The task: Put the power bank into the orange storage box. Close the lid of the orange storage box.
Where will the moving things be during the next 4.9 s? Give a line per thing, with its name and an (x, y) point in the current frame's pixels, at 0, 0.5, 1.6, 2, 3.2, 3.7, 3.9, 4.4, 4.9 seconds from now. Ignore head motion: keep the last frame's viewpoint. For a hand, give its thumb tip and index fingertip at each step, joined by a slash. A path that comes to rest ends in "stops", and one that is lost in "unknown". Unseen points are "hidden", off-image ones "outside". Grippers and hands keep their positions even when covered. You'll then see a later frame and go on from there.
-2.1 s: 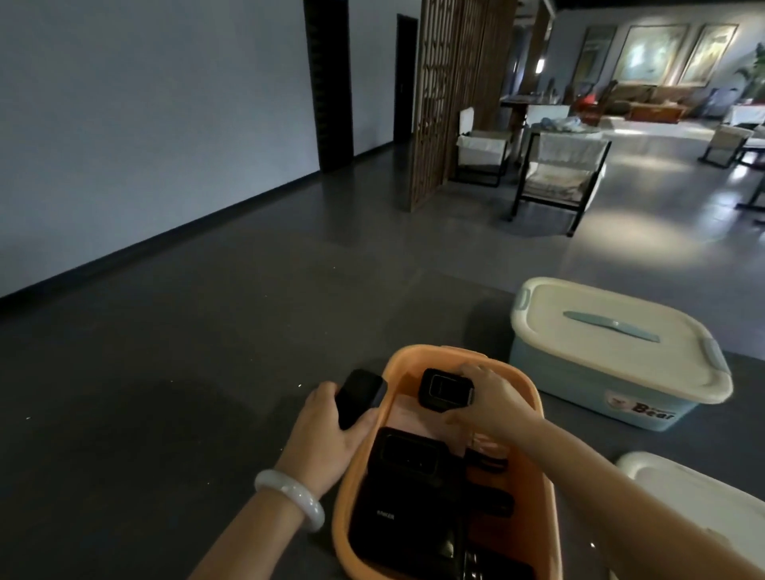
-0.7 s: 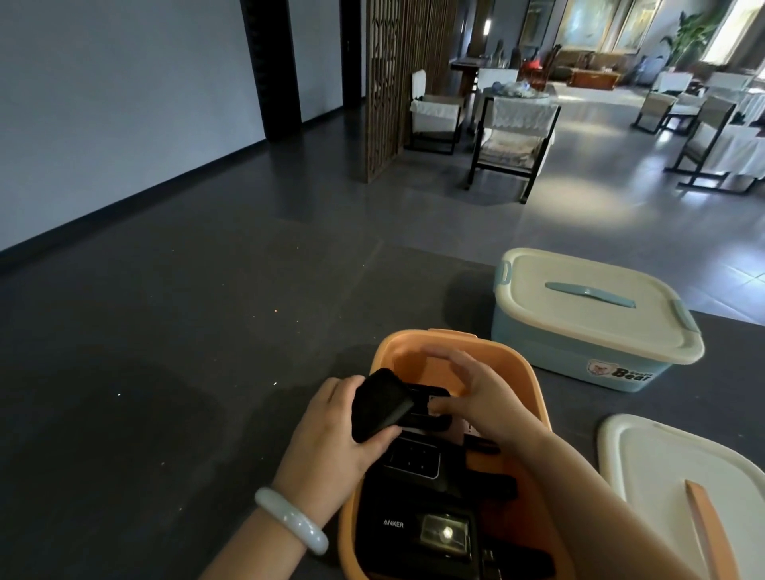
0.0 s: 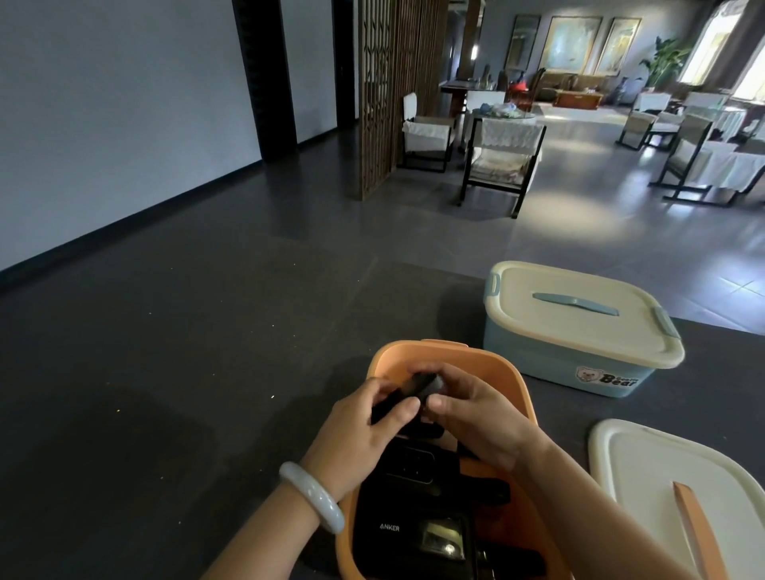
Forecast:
black power bank: (406, 396) (407, 412) (405, 462) (405, 463) (406, 463) (393, 459) stops
cream lid with orange handle: (691, 520) (691, 520) (691, 520) (691, 520) (691, 520) (691, 520) (691, 520) (691, 520) (742, 556)
left hand: (416, 398)/(408, 388) (362, 382)/(367, 374) (362, 410)/(358, 392) (361, 411)/(359, 393) (372, 425)/(367, 398) (604, 471)/(588, 414) (681, 513)/(661, 470) (662, 527)/(608, 492) (675, 528)/(618, 491)
right hand: (422, 402)/(405, 374) (428, 392)/(425, 406) (439, 495)/(426, 435) (436, 496)/(425, 442) (454, 466)/(448, 437) (645, 486)/(645, 422) outside outside outside

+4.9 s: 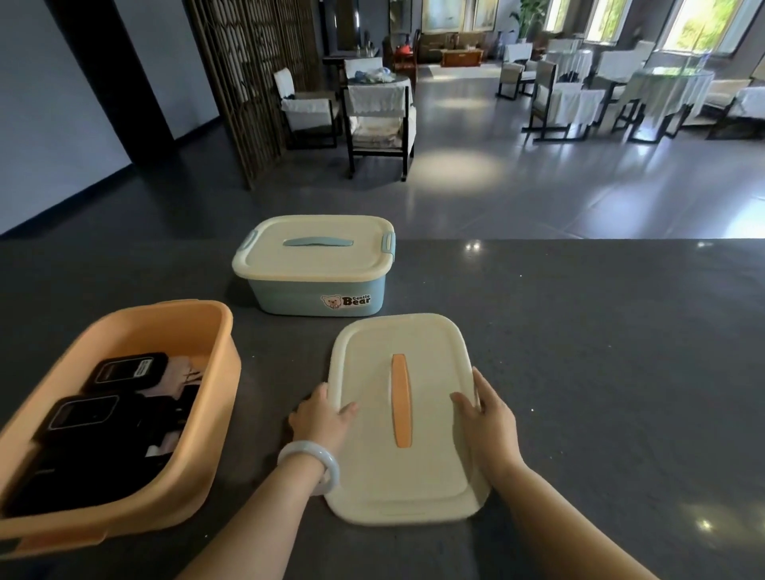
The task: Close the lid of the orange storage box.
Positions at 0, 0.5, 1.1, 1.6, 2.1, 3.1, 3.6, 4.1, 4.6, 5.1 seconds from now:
orange storage box: (117, 425) (117, 425) (117, 425) (117, 425) (117, 425) (117, 425) (117, 425) (117, 425) (117, 425) (83, 550)
cream lid with orange handle: (402, 407) (349, 350) (123, 370) (120, 399) (128, 394) (67, 405) (58, 408) (71, 405) (71, 405) (78, 422)
left hand: (353, 401)/(327, 387) (280, 338)/(263, 315) (23, 375)/(10, 348) (16, 399)/(39, 372) (35, 392)/(51, 370) (27, 563)/(47, 477) outside/(42, 480) outside/(42, 402) (16, 408)/(48, 377) (21, 436)/(15, 398)
right hand: (457, 390)/(468, 365) (416, 331)/(408, 314) (199, 340)/(206, 323) (185, 374)/(202, 351) (190, 373)/(181, 361) (24, 563)/(60, 460) (26, 526)/(65, 465) (45, 464)/(110, 404) (32, 462)/(116, 391) (101, 412)/(121, 381)

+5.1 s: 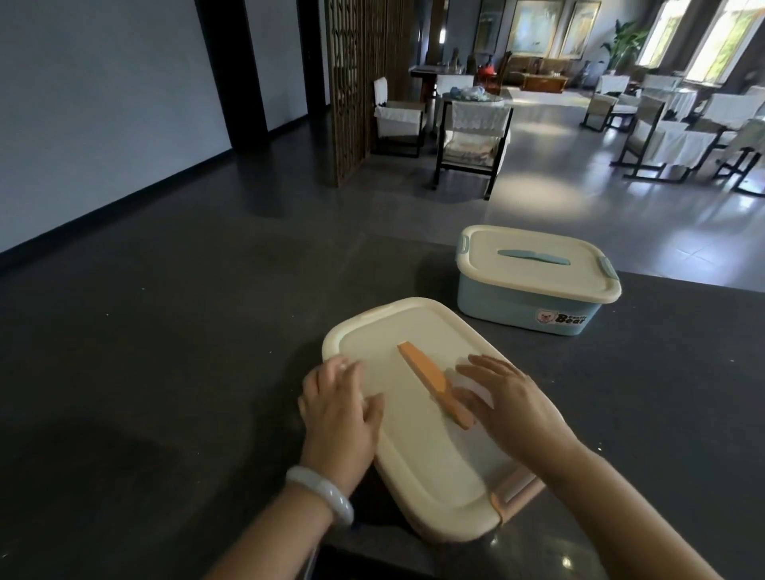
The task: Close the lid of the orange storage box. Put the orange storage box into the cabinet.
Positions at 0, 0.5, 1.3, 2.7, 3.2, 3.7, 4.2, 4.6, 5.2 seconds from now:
orange storage box: (418, 508) (420, 505) (445, 538) (437, 542) (436, 543) outside outside outside hidden
cream lid with orange handle: (435, 392) (439, 401) (458, 430) (455, 426) (456, 429) (576, 469) outside hidden hidden
left hand: (381, 394)/(364, 359) (337, 339)/(346, 325) (353, 401)/(346, 380) (348, 363)/(330, 373) (353, 373)/(356, 401) (467, 374)/(453, 412) outside outside unknown
right hand: (453, 387)/(447, 361) (429, 423)/(428, 369) (393, 397)/(392, 355) (563, 429)/(584, 433) (556, 435)/(558, 458) (706, 511)/(690, 533) outside unknown

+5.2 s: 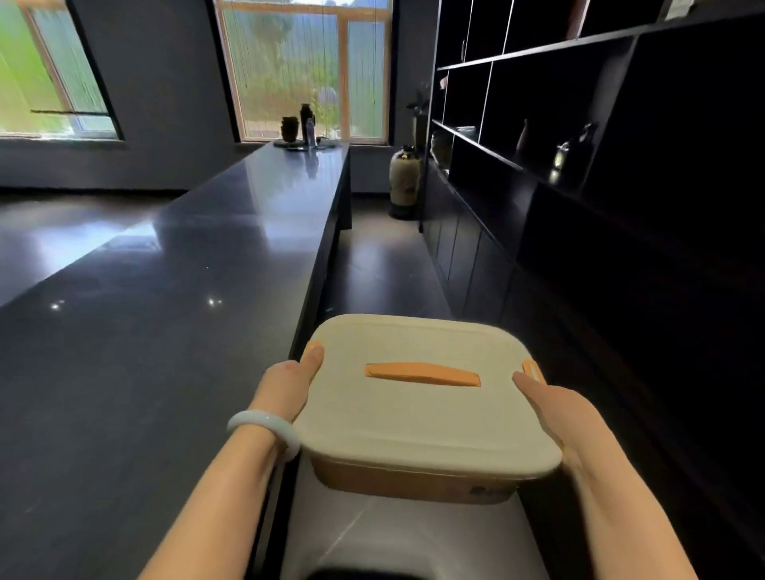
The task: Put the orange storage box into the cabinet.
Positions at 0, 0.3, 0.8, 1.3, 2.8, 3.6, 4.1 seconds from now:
orange storage box: (416, 483) (416, 344) (396, 249) (400, 205) (443, 175) (451, 183) (449, 175)
cream lid with orange handle: (423, 381) (416, 287) (397, 216) (405, 183) (456, 167) (467, 177) (464, 169)
left hand: (318, 340)/(314, 386) (345, 266)/(344, 294) (352, 200)/(349, 224) (375, 169)/(372, 185) (445, 152)/(441, 163) (462, 170)/(463, 167) (452, 164)/(456, 168)
right hand: (511, 375)/(514, 404) (472, 278)/(475, 296) (431, 210)/(434, 222) (432, 181)/(434, 190) (471, 168)/(479, 179) (474, 177)/(479, 188) (463, 176)/(467, 178)

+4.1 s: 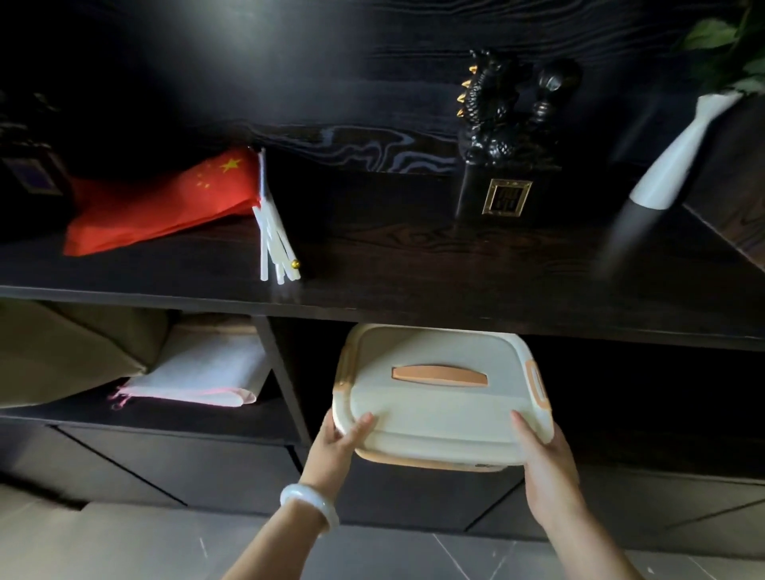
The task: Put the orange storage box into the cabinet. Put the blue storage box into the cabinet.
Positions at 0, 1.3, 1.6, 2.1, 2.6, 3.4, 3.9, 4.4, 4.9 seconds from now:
orange storage box: (430, 462) (416, 450) (418, 447) (413, 436) (414, 436) (414, 438) (412, 436) (406, 413) (406, 413)
cream lid with orange handle: (440, 383) (421, 373) (419, 368) (415, 357) (415, 358) (413, 361) (413, 361) (402, 344) (402, 344)
left hand: (375, 417)/(368, 403) (348, 403)/(345, 434) (346, 401)/(341, 434) (350, 391)/(344, 434) (346, 393)/(344, 416) (349, 396)/(352, 436) (349, 396)/(343, 440) (426, 448)/(427, 411) outside
right hand: (510, 416)/(514, 406) (490, 372)/(507, 381) (488, 369)/(508, 377) (485, 363)/(504, 370) (485, 364)/(507, 372) (484, 367)/(504, 370) (485, 367)/(505, 375) (544, 409)/(554, 415) outside

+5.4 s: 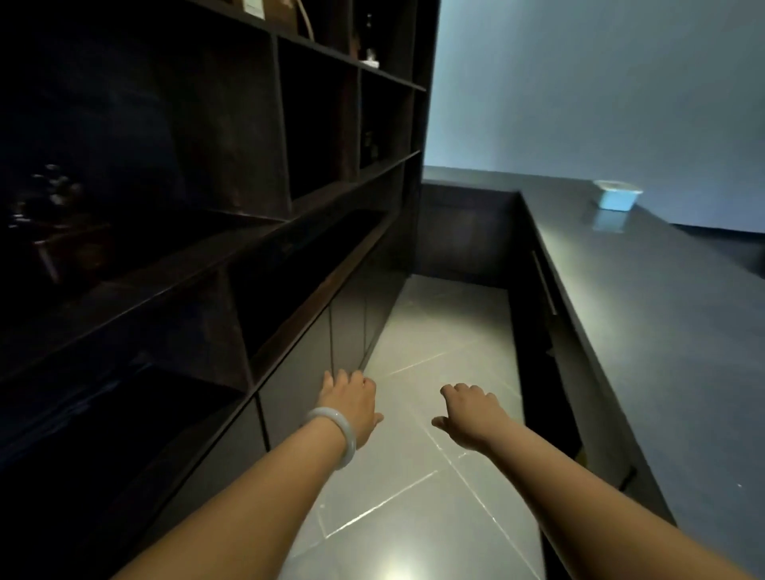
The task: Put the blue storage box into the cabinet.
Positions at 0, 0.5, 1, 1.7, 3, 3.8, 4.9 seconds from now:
left hand: (380, 409)/(365, 381) (450, 283)/(441, 273) (474, 225)/(468, 219) (495, 197)/(494, 195) (552, 185)/(556, 184) (598, 178)/(595, 182) (602, 181)/(602, 187)
right hand: (432, 416)/(446, 395) (501, 294)/(513, 286) (510, 231)/(518, 228) (520, 202)/(529, 201) (568, 193)/(577, 195) (614, 195)/(618, 197) (614, 189)/(614, 195)

